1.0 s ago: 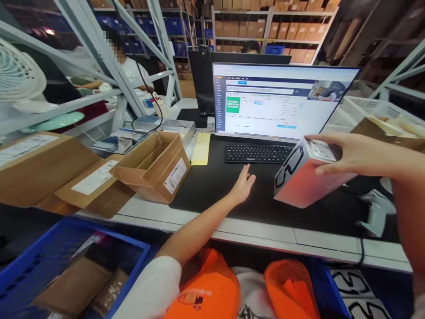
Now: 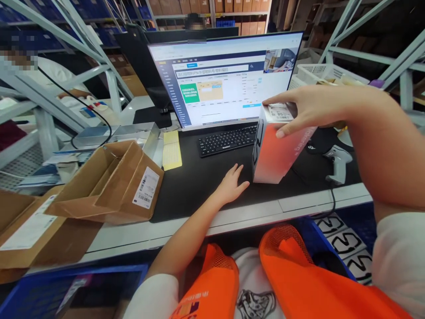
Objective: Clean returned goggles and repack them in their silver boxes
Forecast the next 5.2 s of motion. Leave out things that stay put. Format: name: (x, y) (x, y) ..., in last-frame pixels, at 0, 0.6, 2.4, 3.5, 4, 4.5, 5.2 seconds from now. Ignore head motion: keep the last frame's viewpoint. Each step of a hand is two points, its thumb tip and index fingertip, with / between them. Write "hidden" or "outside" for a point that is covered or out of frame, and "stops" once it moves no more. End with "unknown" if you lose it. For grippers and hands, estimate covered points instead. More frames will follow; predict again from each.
silver box lid with goggles picture: (279, 144) (278, 145) hidden (357, 107) (258, 156) (153, 167) (158, 168)
left hand: (248, 182)/(242, 166) (254, 191)/(247, 167) (230, 163)/(226, 157) (226, 161)/(224, 167) (228, 178)/(219, 143) (179, 177)/(118, 181) (245, 191)/(245, 184)

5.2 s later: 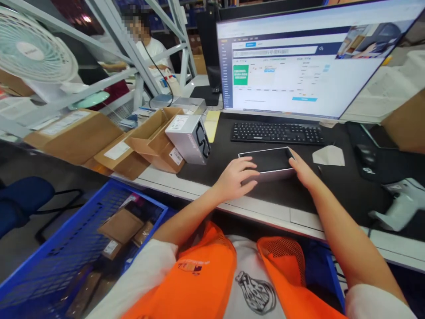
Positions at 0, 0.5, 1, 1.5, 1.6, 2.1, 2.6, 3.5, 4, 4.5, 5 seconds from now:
silver box base tray: (267, 167) (257, 174) (273, 158) (275, 151) (275, 151) (274, 157) (275, 147) stops
black goggles case: (268, 160) (278, 157) (234, 131) (287, 176) (285, 177) (279, 182) (279, 174) (297, 186) (299, 187) (288, 179) (275, 178)
left hand: (255, 181)/(258, 176) (281, 176)/(280, 166) (226, 143)/(213, 121) (274, 194)/(291, 180) (275, 194)/(291, 176) (277, 201)/(293, 182) (269, 190)/(291, 171) (303, 194)/(308, 180) (307, 170)/(313, 173) (263, 156)/(283, 149) (260, 177)/(260, 177)
right hand: (289, 158)/(283, 148) (288, 161)/(282, 147) (295, 163)/(297, 144) (294, 158)/(303, 140) (293, 158)/(303, 140) (298, 159)/(303, 149) (310, 145)/(299, 143) (303, 180)/(308, 190) (302, 184)/(303, 188) (299, 186)/(306, 194) (280, 188)/(281, 192)

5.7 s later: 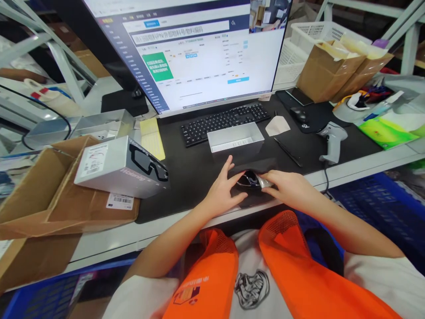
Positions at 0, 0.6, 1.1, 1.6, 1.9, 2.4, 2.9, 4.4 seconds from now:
black goggles case: (250, 180) (255, 181) (256, 180) (252, 179) (257, 182) (255, 174) (259, 178) (242, 180)
blue-lens goggles: (248, 181) (248, 181) (248, 181) (248, 181) (248, 181) (248, 181) (248, 181) (205, 158)
clear lens insert in small packet: (264, 182) (277, 170) (282, 170) (259, 185) (260, 185) (279, 167) (276, 178) (248, 165)
left hand: (244, 195)/(246, 171) (241, 189)/(245, 180) (242, 187)/(242, 186) (239, 190)/(240, 190) (243, 197)/(245, 190) (241, 179)/(238, 166) (245, 178)/(240, 180) (165, 144)/(180, 159)
right hand: (265, 188)/(257, 175) (295, 173)/(287, 169) (298, 172)/(290, 167) (268, 196)/(260, 188) (277, 183)/(268, 182) (284, 165)/(279, 164) (285, 177)/(281, 174) (265, 169)/(259, 164)

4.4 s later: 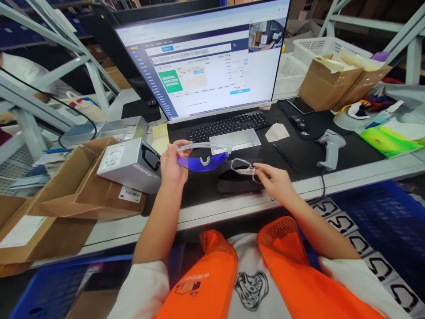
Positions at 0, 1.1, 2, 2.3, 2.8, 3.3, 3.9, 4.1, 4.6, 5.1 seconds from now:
clear lens insert in small packet: (244, 167) (241, 190) (241, 188) (241, 183) (240, 181) (236, 179) (235, 175) stops
left hand: (169, 144)/(182, 158) (179, 157)/(191, 167) (180, 156)/(191, 166) (180, 156)/(191, 166) (182, 156)/(193, 165) (183, 156)/(193, 165) (185, 156)/(194, 166) (186, 155)/(194, 166) (181, 154)/(191, 165) (169, 151)/(183, 160)
right hand: (259, 171)/(254, 166) (247, 201)/(242, 192) (246, 182)/(240, 185) (241, 182)/(240, 178) (238, 183)/(242, 176) (238, 181)/(237, 182) (232, 175)/(233, 180) (236, 175)/(237, 180) (239, 174)/(243, 172) (253, 142)/(250, 129)

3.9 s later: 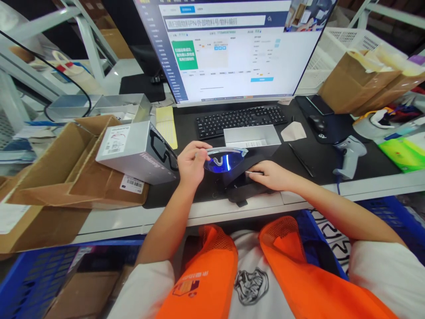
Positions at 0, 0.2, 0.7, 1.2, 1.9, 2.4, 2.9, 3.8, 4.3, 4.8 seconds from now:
silver box base tray: (252, 137) (252, 137) (252, 137) (250, 139) (248, 145) (244, 152) stops
black goggles case: (244, 178) (245, 178) (244, 177) (249, 178) (249, 178) (250, 179) (273, 124) (252, 133) stops
blue-lens goggles: (224, 160) (225, 160) (223, 158) (215, 150) (210, 146) (207, 144) (204, 142) (215, 147) (241, 171) (261, 168)
clear lens insert in small packet: (251, 175) (252, 176) (252, 176) (252, 175) (252, 175) (251, 177) (279, 118) hidden hidden hidden
left hand: (204, 149)/(210, 161) (204, 149)/(210, 161) (199, 146)/(206, 159) (185, 141)/(197, 152) (177, 140)/(191, 153) (172, 137)/(185, 150) (165, 138)/(182, 149) (175, 146)/(193, 155) (217, 177)/(225, 179) (243, 193)/(244, 196)
right hand: (248, 174)/(248, 180) (253, 175)/(252, 180) (256, 174)/(259, 172) (271, 140)/(268, 125) (272, 140)/(267, 129) (267, 165)/(261, 159) (296, 107)/(285, 105) (267, 138)/(264, 118) (262, 163)/(254, 158) (277, 147)/(268, 147)

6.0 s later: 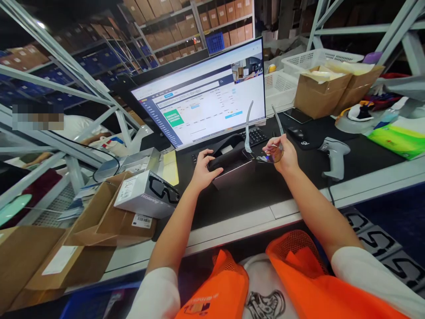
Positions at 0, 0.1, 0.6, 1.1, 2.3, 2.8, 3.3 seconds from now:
black goggles case: (228, 155) (229, 154) (224, 161) (215, 161) stops
blue-lens goggles: (265, 153) (265, 154) (257, 154) (262, 141) (207, 147) (219, 151) (206, 146)
left hand: (222, 169)/(216, 164) (222, 172)/(217, 167) (223, 178)/(216, 170) (219, 173)/(209, 148) (208, 143)/(218, 136) (228, 158)/(243, 147) (213, 143)/(219, 133)
right hand: (286, 130)/(275, 144) (285, 130)/(276, 144) (274, 133)/(270, 146) (276, 137)/(275, 146) (238, 138)/(235, 125) (240, 157)/(237, 150) unknown

